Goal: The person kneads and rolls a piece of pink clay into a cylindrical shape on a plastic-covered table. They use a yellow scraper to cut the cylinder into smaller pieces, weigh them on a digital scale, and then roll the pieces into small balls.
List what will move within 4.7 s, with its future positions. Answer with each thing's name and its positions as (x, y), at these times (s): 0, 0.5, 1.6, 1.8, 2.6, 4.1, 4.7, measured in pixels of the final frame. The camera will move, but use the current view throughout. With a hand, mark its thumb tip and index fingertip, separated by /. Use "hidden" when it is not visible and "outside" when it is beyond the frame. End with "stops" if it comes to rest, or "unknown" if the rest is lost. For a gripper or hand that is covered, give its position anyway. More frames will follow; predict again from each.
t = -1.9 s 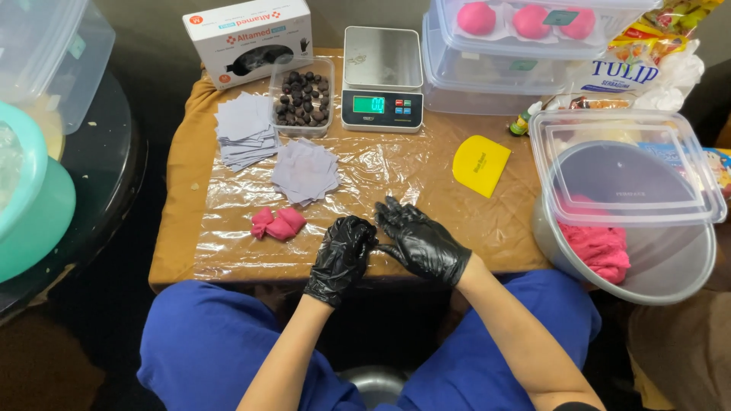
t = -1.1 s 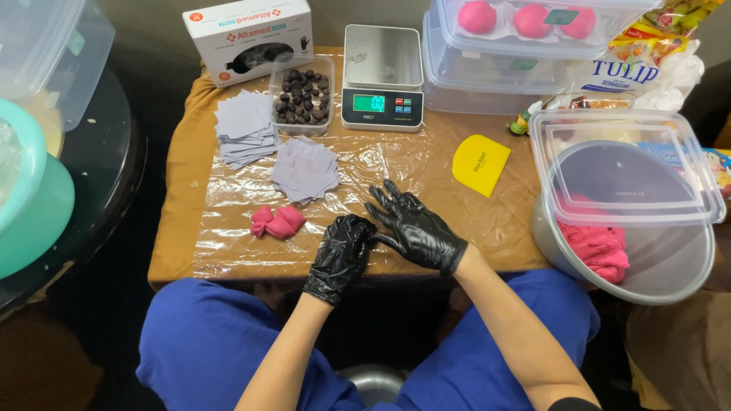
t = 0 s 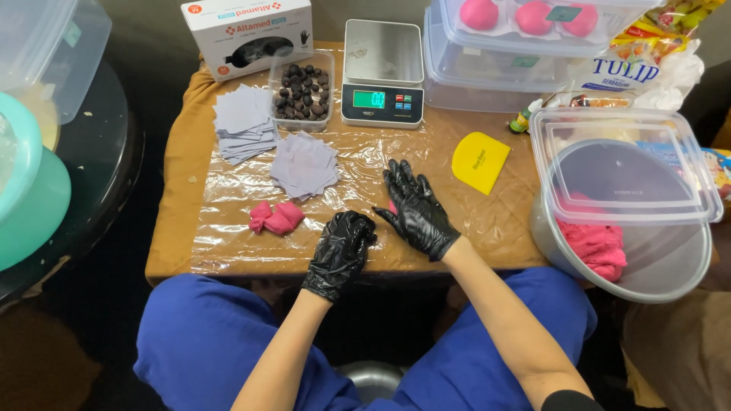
smooth piece of pink clay: (399, 207) hidden (401, 204) (391, 214) (391, 221) hidden (401, 211)
right hand: (377, 214)/(383, 180) (371, 222)/(367, 188) (395, 192)/(396, 161) (380, 232)/(370, 201) (381, 239)/(368, 210) (374, 227)/(371, 193) (386, 221)/(392, 186)

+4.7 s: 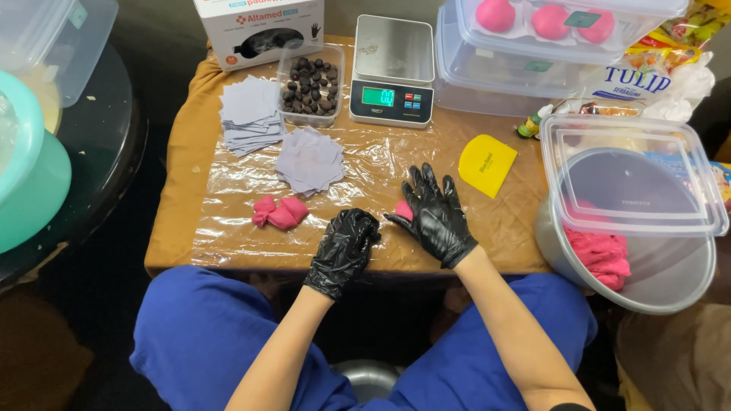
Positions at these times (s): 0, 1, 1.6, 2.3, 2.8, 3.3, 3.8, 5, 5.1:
smooth piece of pink clay: (407, 211) (401, 206) (413, 217) (398, 226) (395, 219) (410, 205) (406, 209) stops
right hand: (392, 221)/(398, 186) (380, 205)/(385, 174) (403, 236)/(398, 209) (383, 236)/(373, 202) (382, 224)/(377, 197) (394, 209)/(401, 181) (395, 203)/(394, 173) (379, 212)/(385, 169) (386, 213)/(381, 182)

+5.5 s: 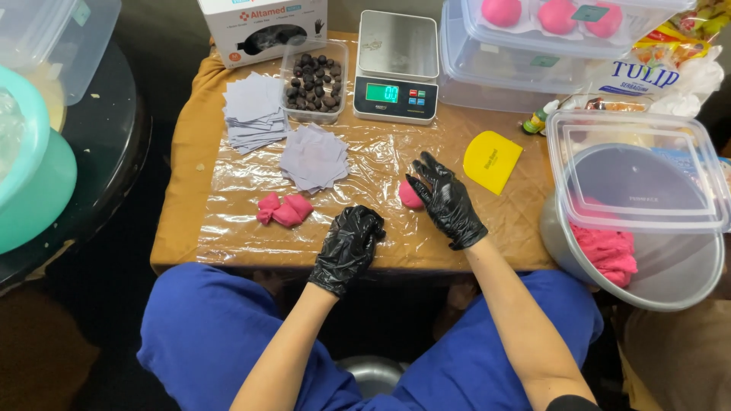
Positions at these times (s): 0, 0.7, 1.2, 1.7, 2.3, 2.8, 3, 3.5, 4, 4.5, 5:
right hand: (407, 182)/(409, 163) (398, 200)/(413, 172) (388, 202)/(395, 170) (394, 209)/(398, 175) (396, 228)/(405, 187) (391, 231)/(399, 191) (396, 230)/(399, 194) (405, 224)/(414, 190) (390, 225)/(399, 186) (404, 246)/(410, 207) (409, 224)/(425, 189)

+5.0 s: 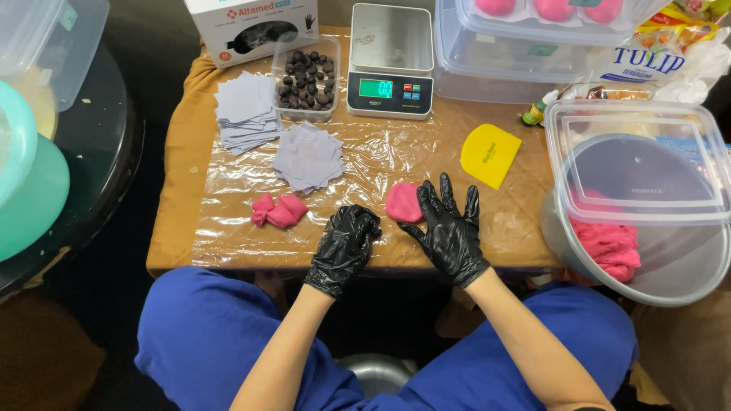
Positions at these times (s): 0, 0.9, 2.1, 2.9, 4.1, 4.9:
right hand: (405, 223)/(421, 187) (386, 210)/(394, 178) (402, 228)/(403, 201) (405, 206)/(415, 178) (381, 218)/(382, 192) (405, 237)/(402, 207)

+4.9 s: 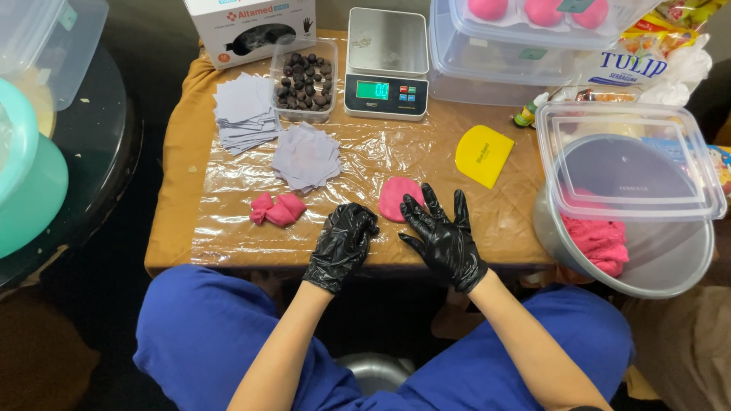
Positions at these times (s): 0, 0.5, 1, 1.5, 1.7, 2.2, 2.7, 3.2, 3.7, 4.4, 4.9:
right hand: (404, 235)/(400, 206) (415, 224)/(411, 200) (410, 238)/(413, 202) (393, 226)/(397, 195) (386, 227)/(389, 194) (376, 220)/(375, 191) (392, 204)/(394, 176) (377, 214)/(374, 187) (393, 214)/(397, 179) (388, 251)/(387, 209) (406, 241)/(410, 200)

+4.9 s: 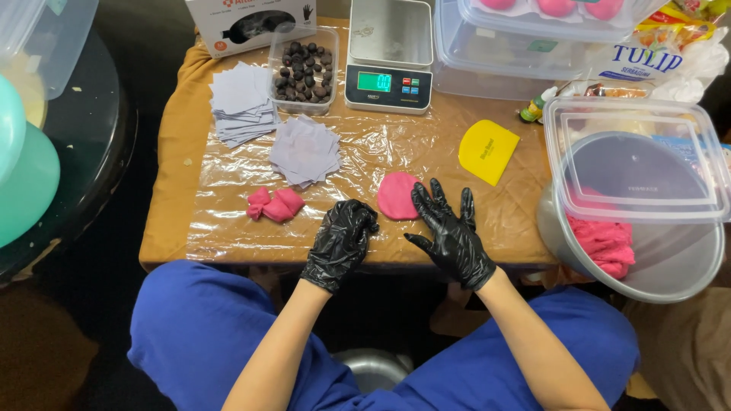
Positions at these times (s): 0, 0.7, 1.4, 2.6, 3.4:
right hand: (407, 238)/(413, 196) (402, 211)/(414, 175) (389, 200)/(400, 164) (382, 235)/(380, 198) (402, 245)/(404, 206)

